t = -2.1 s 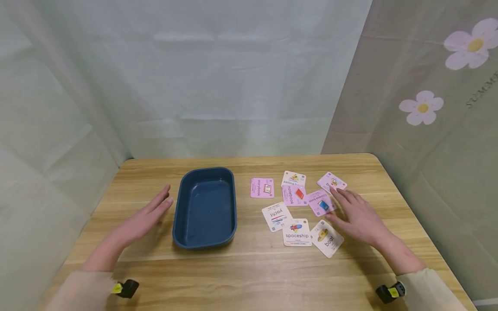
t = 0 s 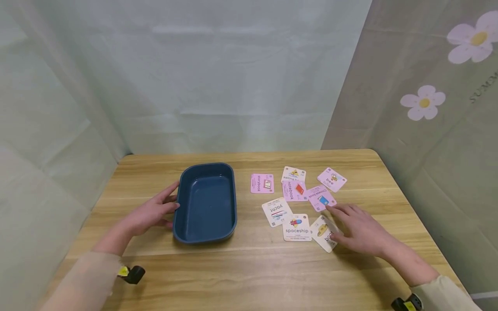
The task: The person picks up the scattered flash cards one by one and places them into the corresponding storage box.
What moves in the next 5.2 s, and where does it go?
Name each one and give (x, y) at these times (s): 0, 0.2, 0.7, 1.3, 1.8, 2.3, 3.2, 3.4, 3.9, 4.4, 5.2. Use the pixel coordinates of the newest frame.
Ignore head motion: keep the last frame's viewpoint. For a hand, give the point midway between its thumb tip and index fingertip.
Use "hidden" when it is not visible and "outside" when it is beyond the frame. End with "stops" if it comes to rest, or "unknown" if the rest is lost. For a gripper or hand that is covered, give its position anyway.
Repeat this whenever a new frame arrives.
white boat flash card: (325, 233) (325, 233) (325, 233) (325, 232) (324, 232) (326, 233) (332, 236) (333, 237) (330, 226) (324, 202) (306, 188)
right hand: (321, 222) (321, 221) (319, 226) (314, 230) (316, 231) (318, 230) (323, 223) (326, 223) (334, 217) (331, 196) (314, 180)

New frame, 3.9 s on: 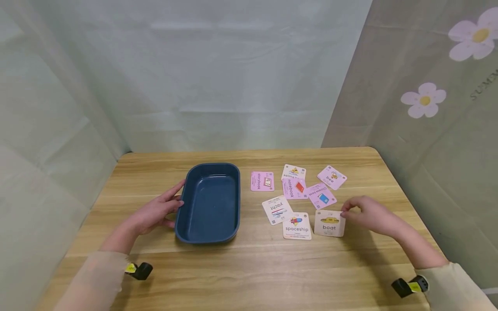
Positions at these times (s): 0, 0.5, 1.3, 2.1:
white boat flash card: (330, 224) (324, 200) (306, 186) (286, 180)
right hand: (334, 215) (331, 194) (314, 178) (293, 173)

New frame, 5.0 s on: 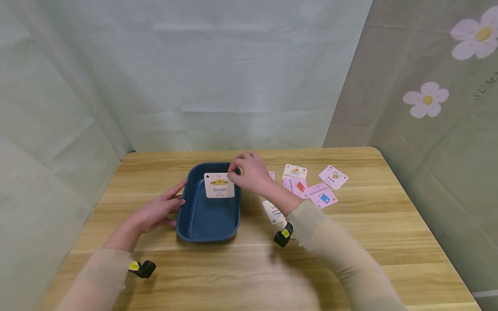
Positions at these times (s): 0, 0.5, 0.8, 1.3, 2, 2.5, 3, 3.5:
white boat flash card: (219, 185) (215, 196) (214, 200) (213, 202) (216, 206) stops
right hand: (221, 175) (215, 185) (213, 189) (212, 191) (212, 184) (214, 178) (224, 174) (236, 170)

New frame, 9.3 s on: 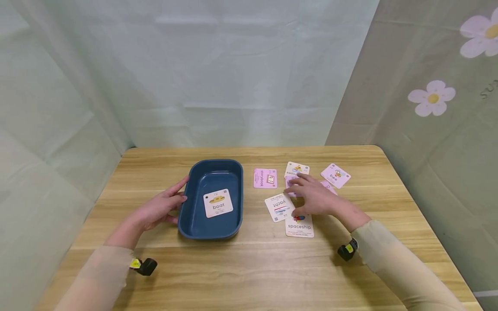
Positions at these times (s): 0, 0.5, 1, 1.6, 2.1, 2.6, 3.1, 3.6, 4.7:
right hand: (280, 204) (279, 204) (280, 205) (280, 202) (280, 201) (278, 199) (279, 195) stops

